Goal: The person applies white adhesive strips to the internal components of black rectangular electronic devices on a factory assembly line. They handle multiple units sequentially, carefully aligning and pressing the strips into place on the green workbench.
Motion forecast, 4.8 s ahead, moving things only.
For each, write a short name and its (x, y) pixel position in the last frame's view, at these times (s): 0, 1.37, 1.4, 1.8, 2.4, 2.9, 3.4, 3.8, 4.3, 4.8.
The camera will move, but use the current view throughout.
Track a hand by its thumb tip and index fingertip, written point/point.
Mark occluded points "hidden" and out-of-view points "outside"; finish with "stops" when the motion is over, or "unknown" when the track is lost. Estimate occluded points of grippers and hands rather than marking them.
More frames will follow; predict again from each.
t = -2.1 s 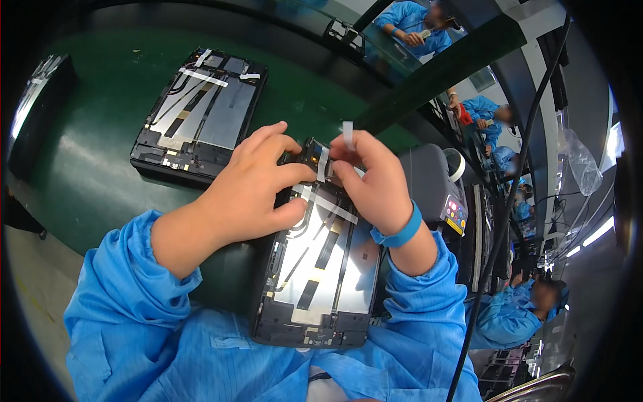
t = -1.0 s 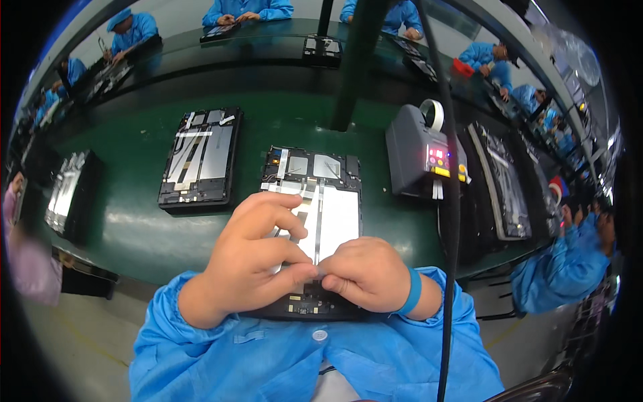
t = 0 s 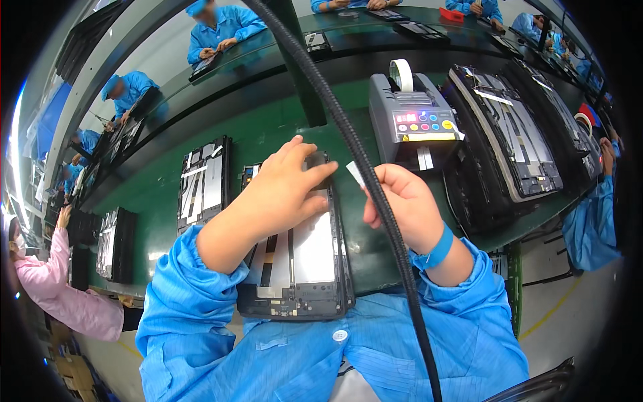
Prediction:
black tablet assembly with silver panel: (296, 241) (296, 241) (296, 241) (296, 241) (296, 241) (296, 241) (288, 239) (226, 222) (196, 181) (198, 185)
short white adhesive strip: (356, 174) (326, 185) (327, 184) (328, 187) (331, 183) (335, 179) (213, 144) stops
left hand: (318, 202)/(329, 171) (302, 212)/(311, 176) (301, 211)/(312, 176) (302, 200)/(312, 178) (315, 184)/(309, 174) (317, 186)/(310, 176) (231, 268)/(236, 210) (188, 240)/(194, 209) (174, 191)/(182, 178) (172, 194)/(168, 181)
right hand: (368, 182)/(364, 190) (323, 178)/(333, 177) (324, 177)/(334, 175) (326, 177)/(335, 175) (331, 179)/(348, 170) (323, 165)/(342, 179) (324, 265)/(349, 209) (293, 273)/(296, 210) (323, 268)/(319, 258) (368, 239)/(366, 226)

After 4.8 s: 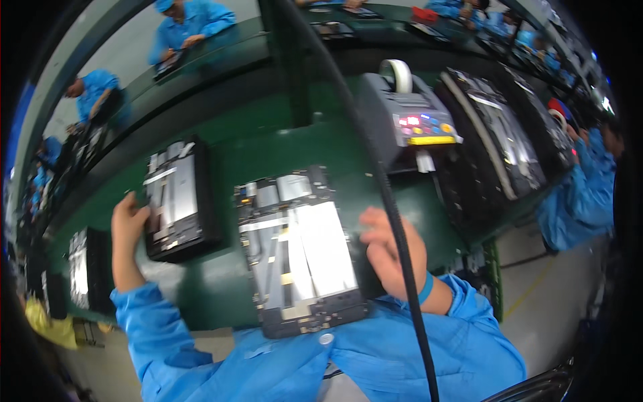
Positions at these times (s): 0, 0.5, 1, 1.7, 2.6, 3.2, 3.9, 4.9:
short white adhesive strip: hidden (422, 156) (310, 280) (233, 178) (235, 171) (238, 161) (253, 199) (269, 190)
short white adhesive strip: hidden (427, 155) (318, 268) (266, 176) (247, 158) (254, 148) (258, 177) (270, 170)
left hand: (144, 209)/(138, 194) (245, 275)/(253, 267) (302, 295)/(297, 287) (242, 228)/(247, 217) (241, 231)/(248, 219) (252, 230)/(259, 208) stops
right hand: (375, 245)/(372, 233) (420, 161)/(413, 171) (320, 288)/(317, 275) (271, 223)/(247, 188) (263, 200)/(251, 174) (268, 194)/(255, 168) (268, 206)/(263, 192) (271, 186)/(284, 182)

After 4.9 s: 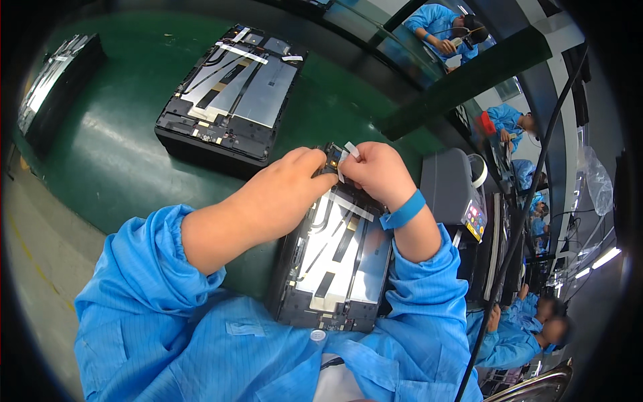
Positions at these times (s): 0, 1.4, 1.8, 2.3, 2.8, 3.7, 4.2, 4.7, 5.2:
short white adhesive strip: (353, 151) (349, 202) (328, 265) (381, 238) (391, 192) (375, 203) (381, 206) (383, 206) (388, 205)
left hand: (309, 192)/(332, 178) (295, 194)/(328, 180) (367, 301)/(363, 295) (387, 230)/(406, 207) (357, 221)/(379, 203) (360, 210)/(376, 196) (364, 205)/(378, 197) (376, 203)/(373, 197) (377, 203)/(374, 197)
right hand: (344, 166)/(353, 170) (368, 231)/(369, 225) (373, 294)/(370, 284) (414, 267)/(409, 269) (410, 224)/(408, 220) (391, 204)/(392, 205) (389, 201)/(391, 203) (390, 204)/(392, 206) (389, 200)/(402, 201)

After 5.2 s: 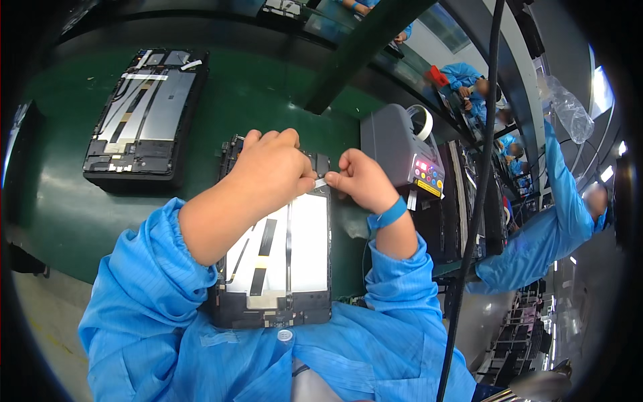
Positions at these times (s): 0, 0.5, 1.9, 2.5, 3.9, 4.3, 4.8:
black tablet assembly with silver panel: (274, 236) (274, 236) (143, 97) stops
short white adhesive strip: (320, 182) (195, 52) stops
short white adhesive strip: hidden hidden hidden (400, 195) (276, 189) (231, 162) (227, 152)
short white adhesive strip: hidden hidden hidden (402, 196) (285, 184) (243, 148) (235, 135)
left hand: (305, 183)/(303, 177) (263, 226)/(254, 170) (67, 104)/(97, 80) (205, 282)/(203, 273) (217, 196)/(222, 175) (218, 204)/(222, 187) (216, 205)/(220, 189)
right hand: (324, 176)/(340, 173) (346, 200)/(343, 190) (177, 132)/(201, 84) (409, 199)/(392, 202) (269, 209)/(279, 199) (246, 178)/(248, 162) (244, 166)/(241, 150)

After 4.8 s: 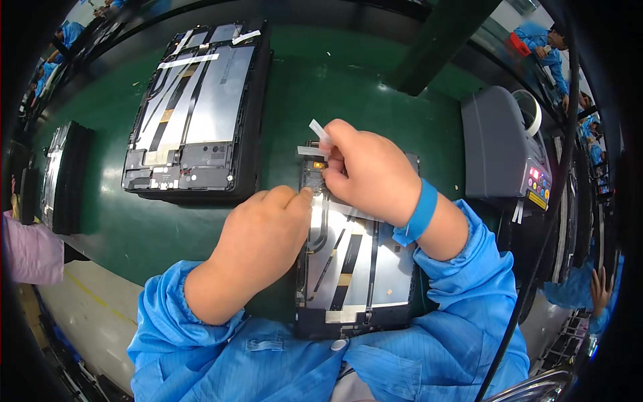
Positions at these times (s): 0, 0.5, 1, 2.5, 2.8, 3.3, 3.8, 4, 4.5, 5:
short white adhesive strip: (311, 151) (319, 147) (317, 190) (332, 167) stops
short white adhesive strip: (320, 131) (329, 128) (339, 209) (338, 142) (338, 141) (336, 143) (319, 146) (328, 157) (339, 195) (379, 276)
left hand: (301, 215)/(305, 195) (301, 206)/(315, 182) (321, 237)/(311, 200) (331, 242)/(320, 183) (329, 240)/(320, 183) (329, 239)/(319, 183) (326, 237)/(312, 181) (325, 236)/(311, 181) (321, 229)/(316, 180) (375, 286)/(372, 282)
right hand: (333, 168)/(328, 149) (338, 170)/(335, 150) (330, 199)/(331, 189) (340, 157)/(347, 159) (336, 155)/(346, 165) (336, 162)/(346, 162) (347, 165)/(328, 156) (355, 175)/(329, 169) (354, 182)/(344, 178) (390, 273)/(390, 258)

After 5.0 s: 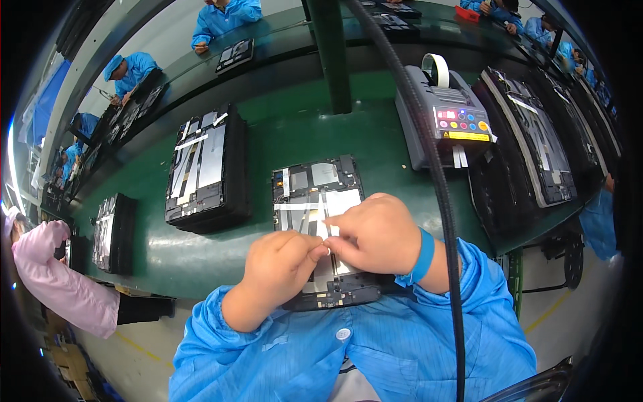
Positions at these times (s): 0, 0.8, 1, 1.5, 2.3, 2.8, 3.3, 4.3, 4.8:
black tablet assembly with silver panel: (323, 231) (323, 231) (323, 231) (323, 231) (323, 231) (323, 231) (323, 231) (318, 231) (193, 148)
short white adhesive strip: (325, 242) (347, 129) (343, 130) (344, 181) (344, 179) (345, 181) (342, 181) (199, 111) (199, 111)
left hand: (326, 252)/(319, 246) (342, 207)/(345, 182) (339, 205)/(339, 181) (333, 195)/(336, 177) (334, 187)/(335, 178) (335, 187)/(335, 178) (332, 179)/(335, 175) (315, 323)/(272, 243) (178, 214)/(157, 155)
right hand: (335, 239)/(333, 229) (347, 169)/(352, 138) (346, 177)/(348, 141) (348, 176)/(354, 174) (346, 178)/(355, 178) (347, 179)/(356, 164) (343, 183)/(355, 164) (359, 259)/(373, 209) (216, 151)/(231, 127)

